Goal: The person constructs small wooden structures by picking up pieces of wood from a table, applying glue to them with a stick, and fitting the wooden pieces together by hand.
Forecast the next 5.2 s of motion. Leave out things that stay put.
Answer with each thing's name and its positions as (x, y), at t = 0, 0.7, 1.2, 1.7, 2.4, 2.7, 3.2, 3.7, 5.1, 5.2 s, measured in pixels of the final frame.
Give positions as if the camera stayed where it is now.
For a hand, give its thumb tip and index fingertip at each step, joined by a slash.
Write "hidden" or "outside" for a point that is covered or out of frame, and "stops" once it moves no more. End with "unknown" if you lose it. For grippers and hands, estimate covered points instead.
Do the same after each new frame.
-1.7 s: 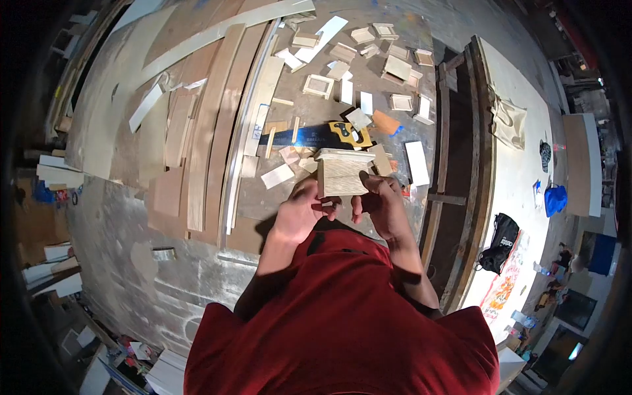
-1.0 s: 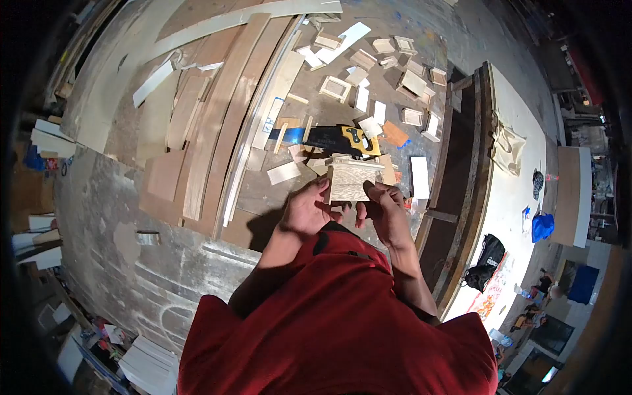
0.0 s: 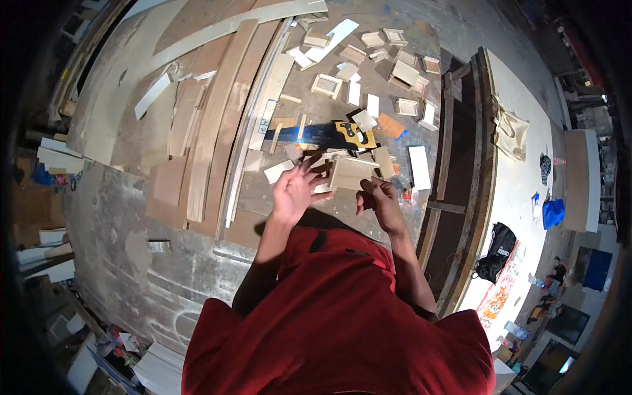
small open wooden box assembly: (352, 173) (357, 200) (360, 196) (360, 196) (360, 196) (360, 196) (360, 196) hidden hidden hidden
small plywood strip piece: hidden hidden hidden (392, 216) (393, 207) (394, 207) (402, 206) (419, 195) (465, 191) (469, 194)
flat wooden glue stick: hidden hidden hidden hidden (430, 200) (425, 196) (425, 198) (450, 195) (484, 214) (483, 209)
left hand: (294, 170)/(321, 158) (287, 188)/(305, 186) (321, 202)/(329, 205) (384, 220)/(384, 209) (391, 214)/(389, 212) (391, 212)/(391, 210) (399, 212)/(398, 209) (415, 200)/(415, 195) (460, 201)/(458, 193) (464, 205)/(462, 197)
right hand: (368, 182)/(361, 191) (365, 207)/(366, 203) (386, 217)/(390, 213) (399, 222)/(399, 220) (428, 204)/(435, 197) (429, 199)/(429, 198) (429, 199)/(433, 198) (466, 199)/(463, 202) (496, 214)/(489, 208) (494, 213)/(493, 208)

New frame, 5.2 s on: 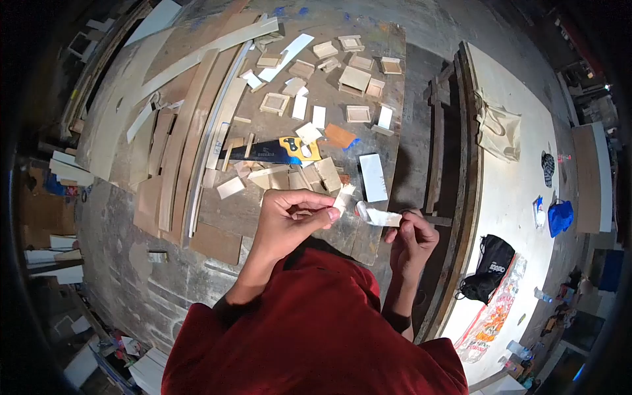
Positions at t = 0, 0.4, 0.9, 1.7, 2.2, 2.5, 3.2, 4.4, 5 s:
small plywood strip piece: (344, 198) (353, 208) (357, 209) (355, 202) (362, 202) (364, 200) (361, 198) (362, 206) (363, 206)
flat wooden glue stick: (384, 218) (385, 213) (391, 215) (389, 224) (389, 221) (388, 221) (401, 227) (389, 222) (391, 219)
left hand: (332, 213)/(332, 203) (340, 219)/(341, 210) (344, 220)/(347, 211) (341, 216)/(344, 206) (350, 215)/(351, 205) (350, 214)/(353, 206) (348, 214)/(351, 204) (350, 218)/(352, 210) (351, 221)/(353, 213)
right hand: (405, 223)/(403, 216) (408, 222)/(410, 215) (414, 222)/(416, 217) (404, 227)/(406, 216) (405, 224)/(405, 216) (407, 223)/(407, 215) (419, 233)/(419, 225) (405, 228)/(407, 221) (409, 224)/(411, 218)

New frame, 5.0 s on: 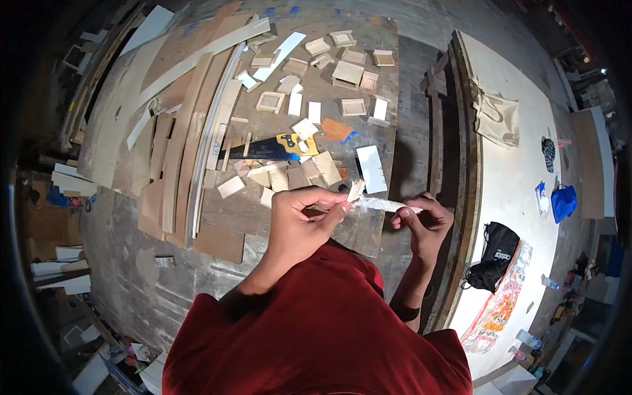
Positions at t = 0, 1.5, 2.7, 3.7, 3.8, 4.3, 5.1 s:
small plywood strip piece: (355, 192) (359, 208) (321, 206) (313, 193) (309, 187) (307, 169) (308, 167)
flat wooden glue stick: (385, 204) (395, 208) (340, 224) (337, 182) (332, 180) (329, 155) (326, 165)
left hand: (344, 207)/(346, 199) (346, 218)/(348, 211) (310, 217)/(312, 209) (298, 203)/(301, 197) (297, 198)/(300, 193) (292, 179)/(295, 176) (296, 180)/(298, 174)
right hand: (403, 209)/(405, 203) (412, 209)/(413, 202) (370, 227)/(372, 220) (372, 197)/(375, 190) (373, 194)/(376, 187) (366, 177)/(370, 171) (357, 184)/(360, 178)

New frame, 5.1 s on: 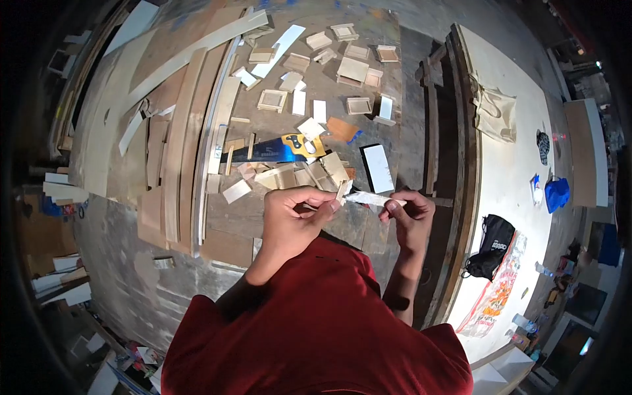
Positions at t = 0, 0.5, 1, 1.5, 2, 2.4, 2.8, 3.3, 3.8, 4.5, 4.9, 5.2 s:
small open wooden box assembly: hidden hidden hidden hidden (311, 210) (311, 210) (311, 210) (311, 210) (305, 206) (290, 189) (280, 164) (285, 155)
small plywood strip piece: (344, 192) (348, 197) (349, 205) (325, 206) (260, 204) (227, 208) (215, 203) (214, 202) (215, 204) (244, 185) (249, 167) (254, 156)
flat wooden glue stick: (373, 199) (378, 211) (385, 211) (411, 197) (372, 208) (361, 206) (359, 203) (344, 203) (344, 203) hidden hidden hidden
left hand: (332, 205)/(333, 198) (333, 210)/(336, 202) (336, 217)/(337, 210) (315, 218)/(315, 211) (254, 215)/(254, 209) (222, 218)/(222, 212) (211, 213)/(210, 209) (208, 211)/(207, 207) (210, 214)/(208, 208) (238, 193)/(238, 189) (248, 175)/(246, 169) (251, 166)/(247, 159)
right hand: (386, 203)/(389, 197) (391, 208)/(392, 204) (396, 207)/(398, 201) (422, 201)/(423, 196) (383, 209)/(383, 206) (376, 210)/(378, 208) (373, 207)/(377, 204) (313, 219)/(314, 196) (308, 217)/(306, 200) (283, 191)/(289, 178) (282, 155)/(281, 152) (289, 142)/(288, 144)

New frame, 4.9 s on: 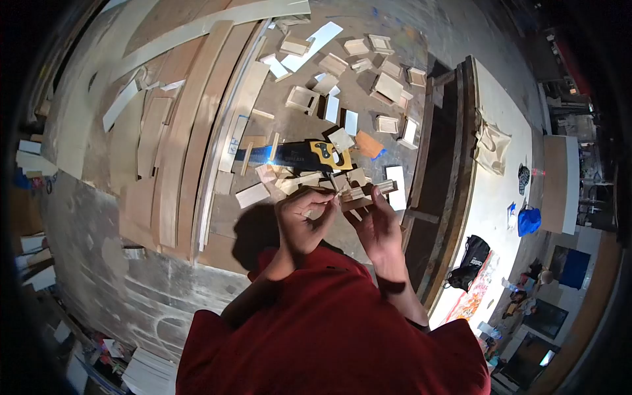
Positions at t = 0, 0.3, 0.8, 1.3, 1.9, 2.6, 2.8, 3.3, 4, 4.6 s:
small open wooden box assembly: (364, 196) (375, 189) (389, 189) (395, 194) (396, 198) (399, 202) (394, 203) (383, 225) (374, 237) (385, 245)
small plywood strip piece: (336, 196) (348, 185) (364, 184) (371, 187) (371, 190) (380, 198) (376, 209) (370, 228) (360, 255) (394, 266)
left hand: (333, 204)/(332, 197) (342, 195)/(341, 188) (355, 194)/(356, 188) (368, 198)/(364, 191) (369, 199)/(365, 192) (374, 207)/(372, 202) (367, 212)/(367, 206) (373, 258)/(385, 198) (366, 272)/(370, 197) (380, 285)/(383, 216)
right hand: (378, 190)/(366, 182) (392, 181)/(376, 175) (399, 185)/(386, 177) (405, 191)/(393, 181) (405, 197)/(398, 185) (411, 199)/(395, 188) (411, 201)/(391, 189) (395, 231)/(373, 211) (405, 242)/(382, 242) (392, 278)/(399, 271)

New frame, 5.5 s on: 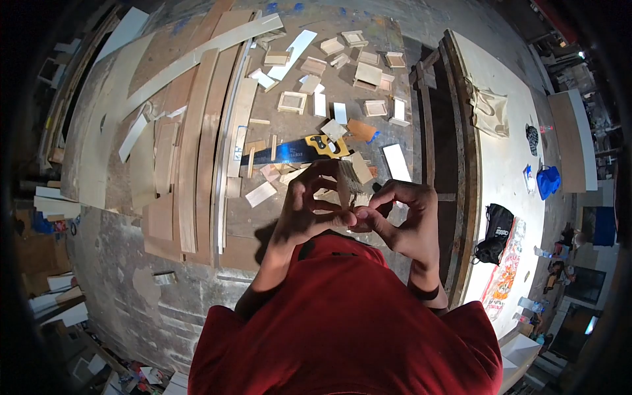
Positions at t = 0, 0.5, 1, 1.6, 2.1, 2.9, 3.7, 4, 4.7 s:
small open wooden box assembly: (346, 188) (349, 186) (354, 187) (355, 188) (340, 197) (350, 197) (350, 203) (343, 212) (312, 193)
small plywood strip piece: (355, 205) (359, 203) (367, 203) (366, 205) (314, 198) (346, 235) (372, 247) (382, 260) (395, 268)
left hand: (354, 224)/(341, 166) (357, 224)/(343, 164) (362, 225)/(348, 165) (359, 228)/(351, 170) (299, 204)/(345, 168) (355, 241)/(324, 157) (365, 245)/(318, 165) (350, 249)/(301, 177) (312, 206)/(304, 178)
right hand: (360, 211)/(367, 209) (361, 206)/(373, 200) (368, 213)/(382, 206) (366, 213)/(378, 205) (395, 193)/(400, 188) (385, 245)/(391, 156) (378, 255)/(383, 244) (382, 266)/(391, 262) (400, 278)/(403, 273)

